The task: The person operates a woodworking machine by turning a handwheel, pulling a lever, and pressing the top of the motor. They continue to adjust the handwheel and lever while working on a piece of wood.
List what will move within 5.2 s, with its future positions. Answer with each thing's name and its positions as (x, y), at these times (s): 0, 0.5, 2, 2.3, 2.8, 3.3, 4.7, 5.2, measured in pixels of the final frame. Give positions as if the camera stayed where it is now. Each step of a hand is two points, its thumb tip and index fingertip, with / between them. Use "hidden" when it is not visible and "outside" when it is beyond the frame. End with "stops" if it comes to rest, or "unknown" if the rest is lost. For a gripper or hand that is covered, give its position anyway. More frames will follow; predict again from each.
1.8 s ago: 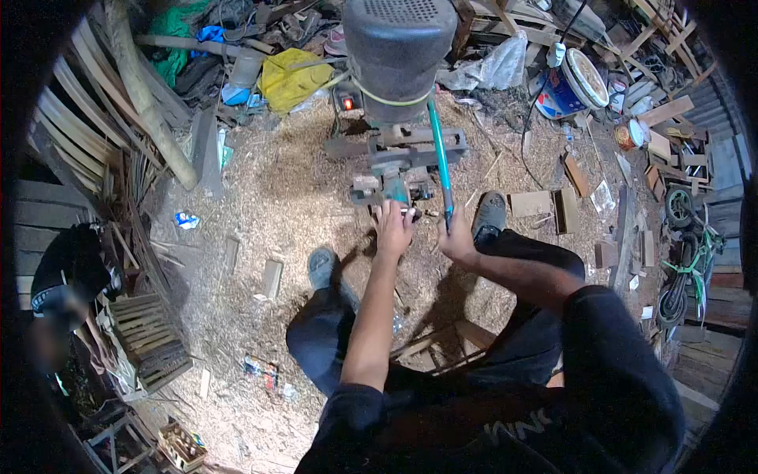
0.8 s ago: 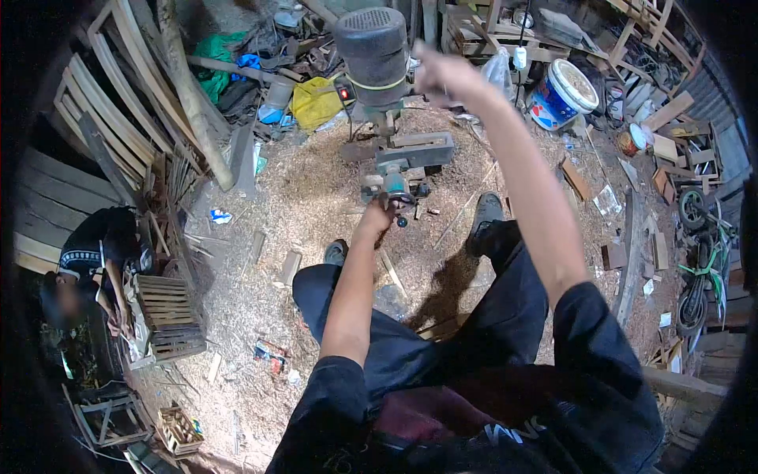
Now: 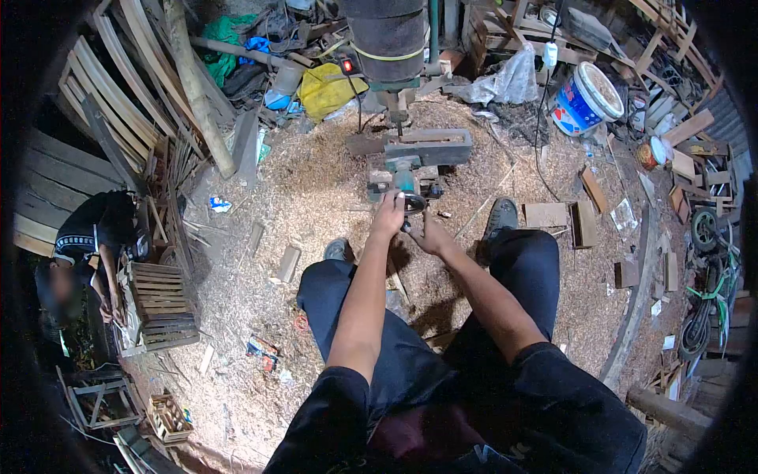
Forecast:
long teal lever with dark grip: (434, 30) (434, 30) (434, 30) (434, 30) (434, 30) (434, 30) (463, 18) (464, 48)
metal crank handle with black knob: (406, 226) (410, 222) (424, 221) stops
right hand: (409, 229)/(426, 210) (401, 225)/(415, 219) (427, 223)/(438, 219) (412, 227)/(424, 223) (431, 208)/(440, 211) (452, 7)/(451, 21) outside (466, 27)/(469, 57)

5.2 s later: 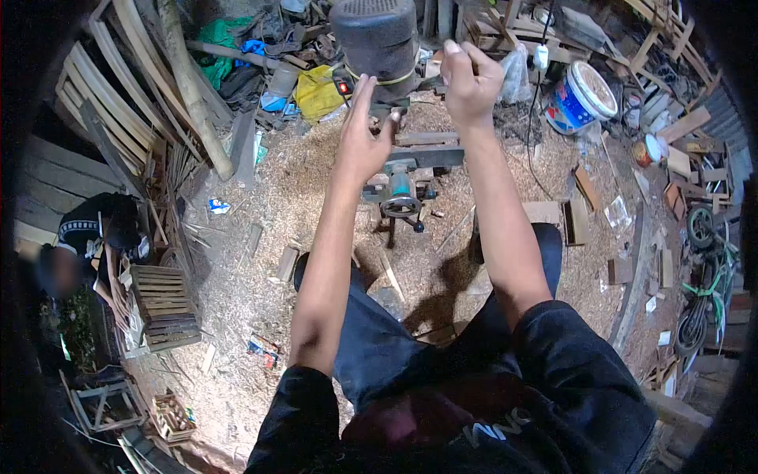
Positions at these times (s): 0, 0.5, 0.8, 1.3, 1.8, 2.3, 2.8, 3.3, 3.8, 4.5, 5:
long teal lever with dark grip: (443, 71) (454, 118) (427, 93) (413, 95) (431, 121) (425, 141) (430, 153) (429, 140) (415, 47) stops
left hand: (391, 116)/(372, 77) (381, 139)/(364, 113) (387, 189)/(381, 179) (399, 203)/(394, 193) (400, 201)/(392, 194) (400, 201)/(396, 195) (399, 198)/(395, 194) (395, 207)/(391, 194) (397, 218)/(390, 208) (399, 207)/(392, 193) (394, 207)/(388, 189)
right hand: (449, 45)/(451, 73) (481, 104)/(460, 135) (439, 58)/(435, 95) (436, 125)/(453, 130) (444, 155)/(459, 166) (435, 183)/(448, 184) (429, 199)/(435, 199) (442, 189)/(442, 179) (462, 24)/(458, 19) (410, 226)/(421, 227) (413, 223)/(419, 224)

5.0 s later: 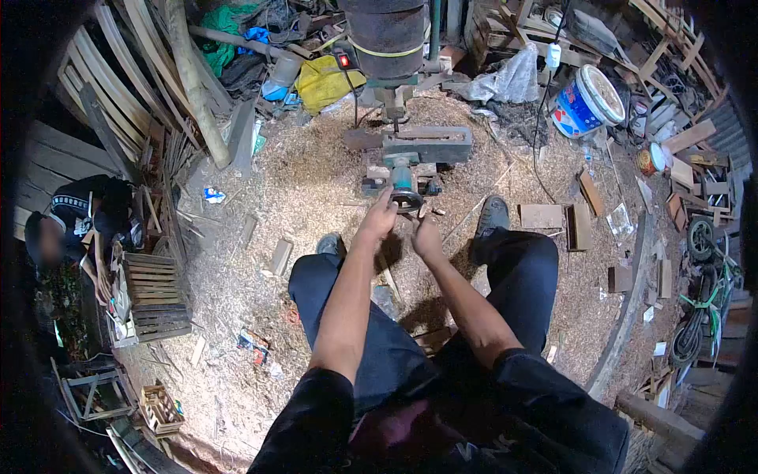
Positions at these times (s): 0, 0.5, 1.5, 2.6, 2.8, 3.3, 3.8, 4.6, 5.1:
long teal lever with dark grip: (435, 30) (435, 30) outside (467, 16) (453, 3) outside (425, 41) (424, 72) (415, 87)
left hand: (394, 202)/(389, 184) (398, 204)/(394, 187) outside (402, 56)/(395, 27) (406, 68)/(403, 44) (355, 80)/(353, 66) (349, 107)/(347, 93) (366, 176)/(365, 160) (396, 198)/(395, 189)
right hand: (413, 220)/(420, 222) (427, 221)/(437, 224) outside outside outside/(460, 2) (474, 39)/(472, 61) (474, 104)/(473, 117) (456, 93)/(469, 91) (441, 122)/(463, 138)

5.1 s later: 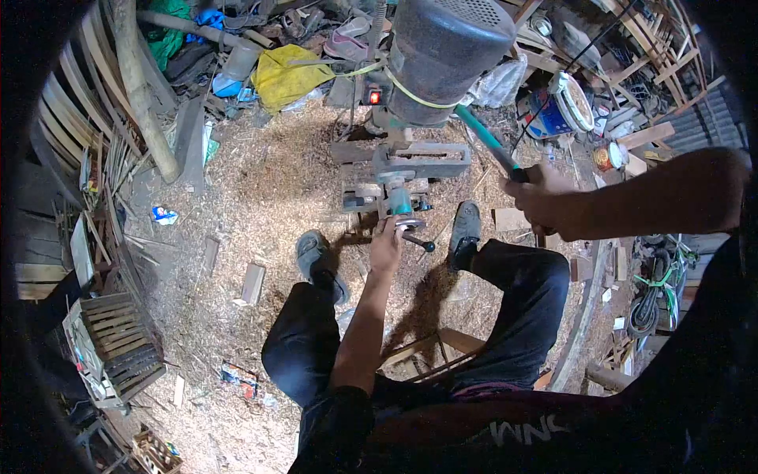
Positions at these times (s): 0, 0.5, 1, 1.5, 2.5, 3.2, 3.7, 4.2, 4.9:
long teal lever with dark grip: (491, 146) (484, 161) (470, 167) (441, 175) (509, 114) (480, 48) stops
left hand: (400, 228)/(397, 217) (399, 226)/(397, 216) (399, 230)/(396, 217) (398, 222)/(394, 215) (405, 242)/(389, 222) (403, 224)/(396, 216) (408, 224)/(402, 216) (410, 205)/(404, 195) (528, 0)/outside
right hand: (500, 181)/(520, 201) (489, 196)/(500, 223) (478, 212)/(487, 224) (439, 226)/(446, 227) (570, 159)/(553, 151) (413, 239)/(418, 237) (427, 244)/(435, 246) (445, 204)/(451, 202) (488, 7)/(468, 14)

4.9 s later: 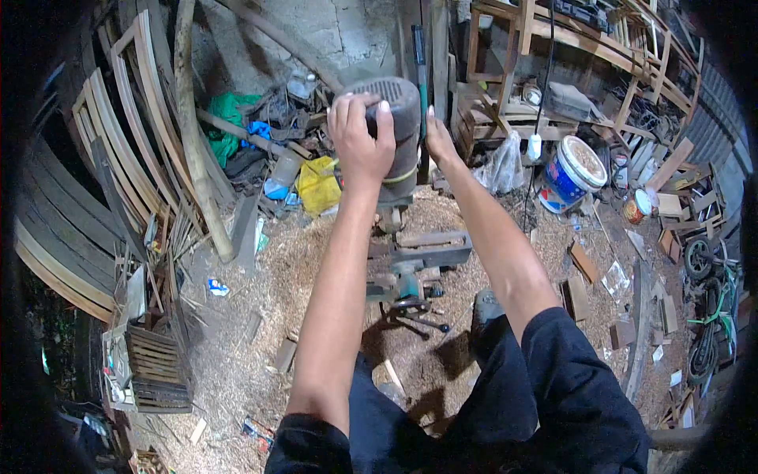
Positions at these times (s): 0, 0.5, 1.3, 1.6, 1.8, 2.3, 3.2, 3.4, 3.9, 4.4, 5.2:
long teal lever with dark grip: (422, 83) (428, 112) (444, 145) (439, 156) (436, 163) (436, 205) (442, 212) (435, 220) (440, 238) (447, 244) (443, 257)
left hand: (383, 105)/(375, 101) (384, 116)/(375, 107) (398, 154)/(366, 116) (398, 152)/(362, 119) (401, 151)/(363, 117) (396, 164)/(361, 126) (411, 302)/(407, 299) stops
right hand: (428, 105)/(426, 114) (420, 11)/(423, 38) (433, 52)/(439, 88) (447, 75)/(452, 108) (460, 112)/(453, 146) (460, 240)/(465, 258) (441, 236)/(457, 242) (439, 252)/(457, 253) (441, 268)/(462, 272) (443, 274)/(462, 283) (436, 297)/(450, 297)

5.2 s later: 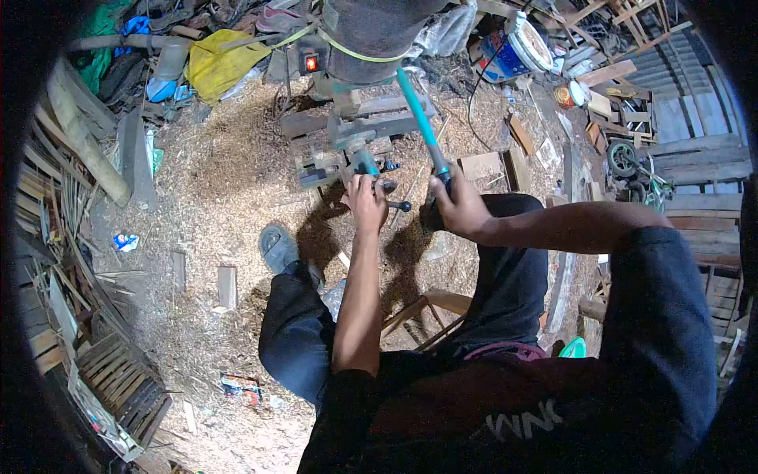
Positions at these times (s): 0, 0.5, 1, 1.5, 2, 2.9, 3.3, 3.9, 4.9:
long teal lever with dark grip: (424, 128) (397, 133) (458, 56) outside outside outside outside outside hidden
metal handwheel: (373, 187) (373, 187) (379, 192) (387, 194) (381, 195) (370, 199) (375, 205) (375, 205) (365, 192)
metal crank handle with black knob: (397, 205) (397, 205) (397, 205) (393, 207) (378, 205) (376, 208) (370, 218) stops
left hand: (379, 184)/(374, 179) (381, 183)/(375, 181) (381, 206)/(366, 179) (388, 218)/(374, 186) (371, 203)/(360, 184) (347, 197)/(339, 186) (351, 88)/(308, 39) (350, 167)/(331, 173) (341, 179)/(338, 168)
right hand: (431, 181)/(445, 179) (408, 185)/(413, 177) (594, 102)/(548, 76) (419, 199)/(418, 204) (390, 200)/(387, 203) (380, 209)/(381, 202) (423, 116)/(419, 102) (379, 167)/(387, 170) (367, 175)/(361, 183)

